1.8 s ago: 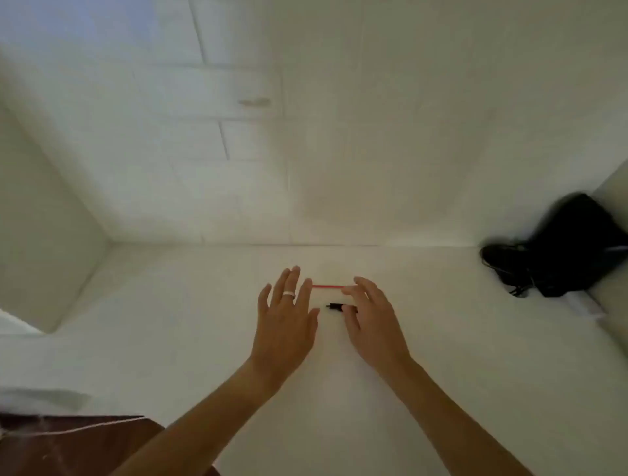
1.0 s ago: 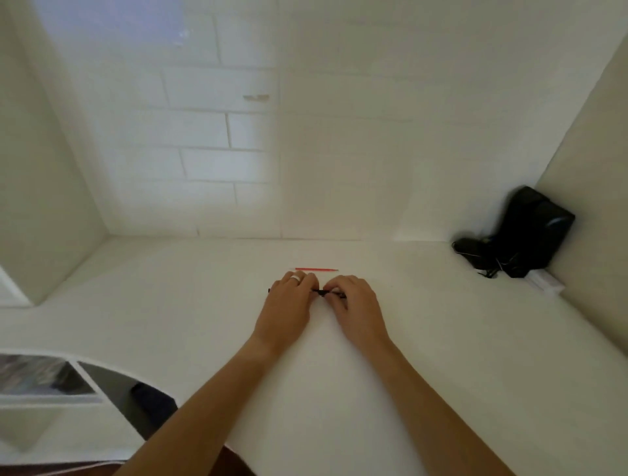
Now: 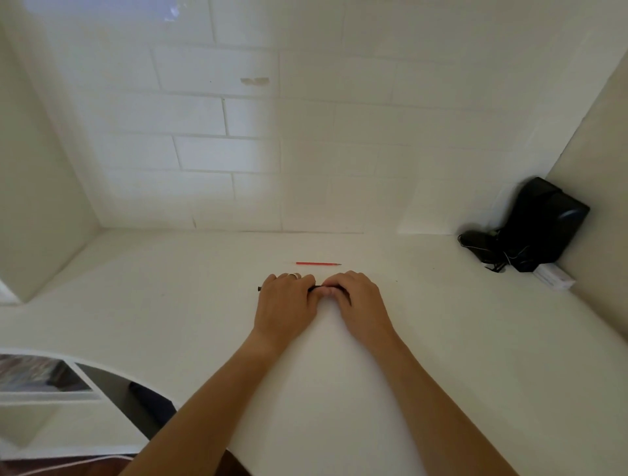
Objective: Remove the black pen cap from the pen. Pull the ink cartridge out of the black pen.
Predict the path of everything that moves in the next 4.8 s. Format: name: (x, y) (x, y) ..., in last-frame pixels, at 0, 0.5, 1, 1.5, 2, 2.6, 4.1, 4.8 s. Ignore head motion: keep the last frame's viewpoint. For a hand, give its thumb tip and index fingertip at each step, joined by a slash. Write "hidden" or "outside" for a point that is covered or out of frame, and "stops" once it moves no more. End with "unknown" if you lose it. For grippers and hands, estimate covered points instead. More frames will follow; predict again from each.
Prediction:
black pen cap: (334, 288) (341, 288) (361, 283) (353, 281) (364, 283) hidden hidden (362, 291)
silver pen tip cone: hidden hidden (329, 278) (330, 276) (329, 278) (332, 282) (331, 282) (362, 269)
left hand: (323, 284)/(302, 301) (328, 287)/(294, 306) (311, 280)/(306, 288) (309, 280)/(311, 283) (306, 282)/(317, 281) (314, 282)/(323, 280) (309, 282)/(318, 282) (297, 284)/(313, 279)
right hand: (331, 285)/(323, 288) (341, 285)/(331, 286) (369, 283)/(370, 273) (359, 283)/(356, 272) (369, 294)/(368, 294) (341, 276)/(336, 287) (338, 279)/(333, 285) (367, 272)/(360, 267)

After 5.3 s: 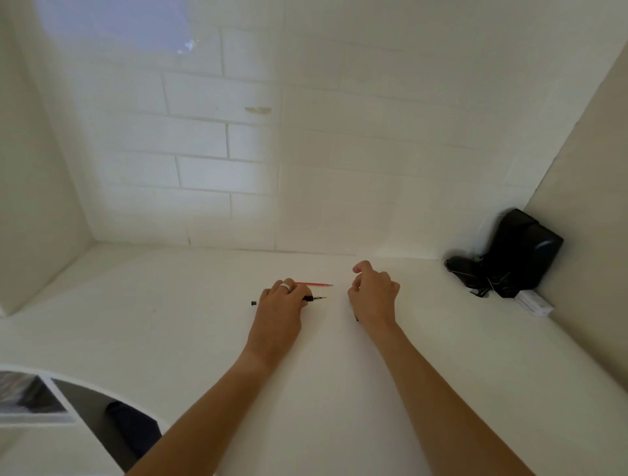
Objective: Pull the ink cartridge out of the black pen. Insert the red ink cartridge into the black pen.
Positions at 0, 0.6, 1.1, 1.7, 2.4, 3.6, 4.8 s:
black pen barrel: (285, 300) (285, 299) (287, 296) (272, 299) (268, 297) (265, 290) (278, 296)
black ink cartridge: (317, 297) (316, 296) (318, 299) (335, 268) (321, 274) stops
red ink cartridge: (312, 284) (312, 284) (312, 284) (312, 284) (305, 283) (336, 296) (303, 293)
left hand: (295, 301)/(307, 300) (296, 299)/(308, 298) (296, 305)/(309, 298) (276, 312)/(296, 301) (272, 313)/(291, 300) (268, 313)/(288, 294) (286, 302)/(302, 295)
right hand: (361, 288)/(356, 270) (352, 282)/(344, 277) (330, 297)/(328, 300) (347, 270)/(343, 272) (316, 276)/(312, 278) (354, 311)/(345, 299) (362, 285)/(363, 285)

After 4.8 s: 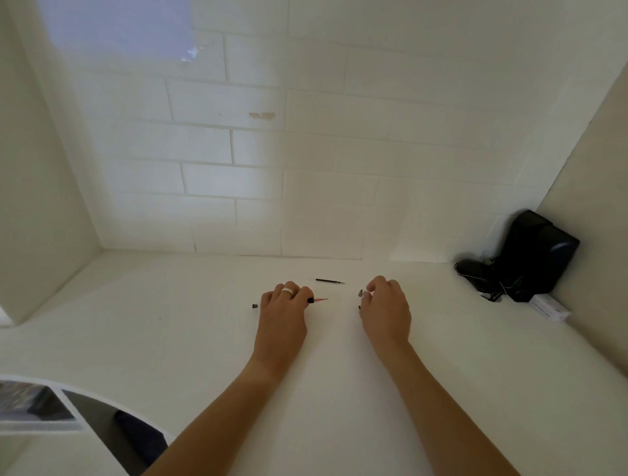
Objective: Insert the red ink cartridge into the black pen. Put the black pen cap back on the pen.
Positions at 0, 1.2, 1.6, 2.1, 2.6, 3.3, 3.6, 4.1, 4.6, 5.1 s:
silver pen tip cone: (361, 292) (329, 302) (326, 304) (321, 303) (320, 302) (320, 303) (321, 302) (322, 307) (316, 298) (317, 300)
right hand: (370, 291)/(371, 291) (332, 304)/(326, 301) (325, 305)/(326, 299) (326, 299)/(325, 303) (326, 303)/(326, 300) (325, 302)/(324, 306) (328, 301)/(326, 310) (329, 303)/(330, 318) (363, 303)/(366, 299) (350, 298)/(348, 300)

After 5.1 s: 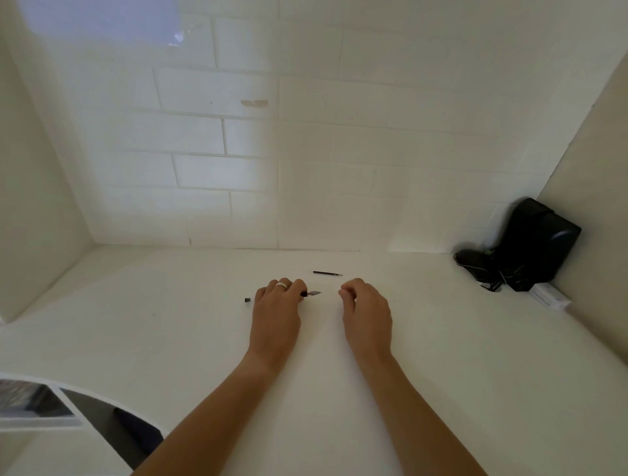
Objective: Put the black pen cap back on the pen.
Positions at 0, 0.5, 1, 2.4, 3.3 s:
black pen barrel: (280, 296) (281, 295) (286, 294) (300, 292) (304, 290)
black pen cap: (348, 295) (337, 294) (334, 296) (338, 295) (341, 295)
left hand: (285, 306)/(302, 298) (293, 301)/(303, 298) (301, 299)/(309, 296) (283, 307)/(297, 290) (292, 305)/(302, 285)
right hand: (348, 290)/(346, 292) (337, 299)/(334, 293) (334, 301)/(327, 290) (337, 294)/(332, 294) (345, 297)/(337, 293)

